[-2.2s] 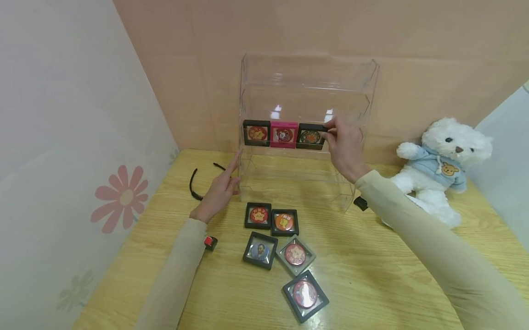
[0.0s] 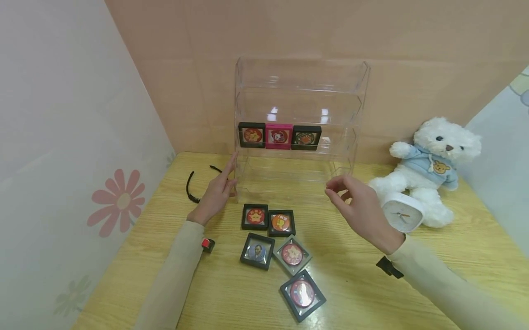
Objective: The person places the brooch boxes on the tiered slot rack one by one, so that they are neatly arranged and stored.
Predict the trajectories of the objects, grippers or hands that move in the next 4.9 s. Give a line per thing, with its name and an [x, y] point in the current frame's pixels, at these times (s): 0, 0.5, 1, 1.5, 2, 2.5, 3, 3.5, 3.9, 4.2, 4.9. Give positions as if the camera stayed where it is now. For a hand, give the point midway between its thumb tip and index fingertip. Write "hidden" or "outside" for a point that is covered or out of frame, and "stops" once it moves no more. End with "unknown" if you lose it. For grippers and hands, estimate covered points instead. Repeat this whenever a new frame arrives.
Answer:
black box with red and gold brooch: [303, 295] [303, 295] [303, 295] [303, 295] [303, 295] [302, 295] [305, 298] [307, 301] [308, 303] [309, 305] [311, 287]
right hand: [333, 190] [338, 230] [333, 259] [332, 286] [323, 291] [317, 291] [320, 298] [324, 301] [323, 296] [324, 295] [331, 279]

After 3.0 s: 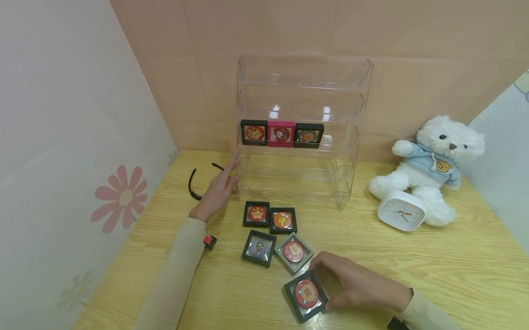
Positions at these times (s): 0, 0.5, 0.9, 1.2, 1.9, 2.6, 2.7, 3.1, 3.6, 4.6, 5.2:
black box with red and gold brooch: [307, 295] [308, 298] [310, 299] [311, 302] [313, 284] [331, 224] [335, 214] [342, 173] [348, 139] [346, 118] [339, 127]
right hand: [322, 295] [326, 298] [325, 293] [326, 293] [333, 277] [358, 223] [362, 212] [372, 172] [377, 135] [373, 113] [363, 122]

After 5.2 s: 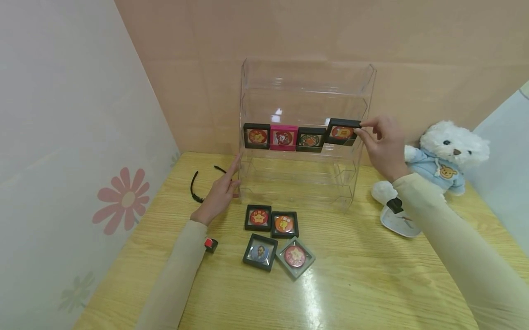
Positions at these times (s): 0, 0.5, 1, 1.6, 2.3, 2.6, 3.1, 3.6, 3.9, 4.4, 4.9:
black box with red and gold brooch: [342, 132] [341, 138] [340, 141] stops
right hand: [366, 126] [362, 132] [362, 134] [361, 135] [366, 144] [356, 171] [350, 212] [341, 254] [337, 265] [321, 268] [307, 269]

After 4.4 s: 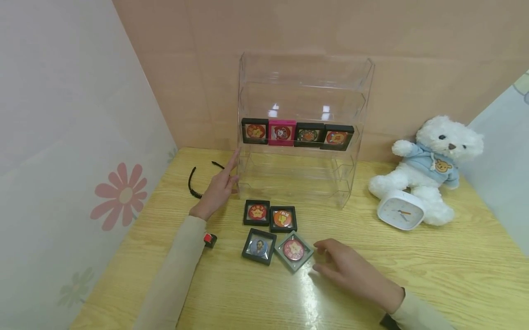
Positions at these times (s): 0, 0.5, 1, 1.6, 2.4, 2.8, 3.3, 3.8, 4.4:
gray-green box with red brooch: [293, 251] [294, 250] [295, 251] [297, 248] [298, 253] [298, 250] [298, 228] [292, 199] [278, 170]
right hand: [319, 260] [305, 261] [306, 264] [309, 258] [311, 251] [313, 246] [314, 225] [308, 196] [291, 165]

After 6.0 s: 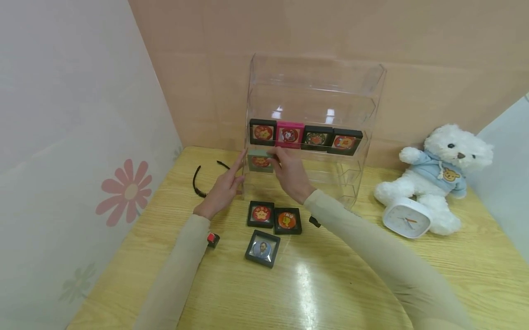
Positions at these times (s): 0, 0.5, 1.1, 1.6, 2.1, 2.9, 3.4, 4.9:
right hand: [271, 157] [270, 157] [282, 156] [295, 187] [312, 224] [313, 228] [304, 223] [303, 221]

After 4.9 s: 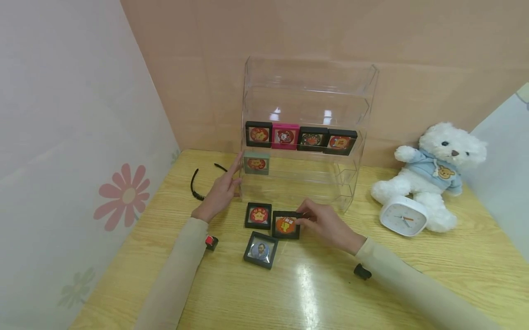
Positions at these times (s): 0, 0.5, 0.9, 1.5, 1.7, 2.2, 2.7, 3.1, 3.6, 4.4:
black box with orange and yellow brooch: [286, 225] [287, 224] [288, 219] [288, 203] [287, 195] [287, 179] [285, 168] [284, 163] [284, 161] [281, 165]
right hand: [300, 222] [300, 221] [302, 215] [304, 199] [304, 192] [304, 175] [301, 164] [300, 158] [298, 155] [296, 160]

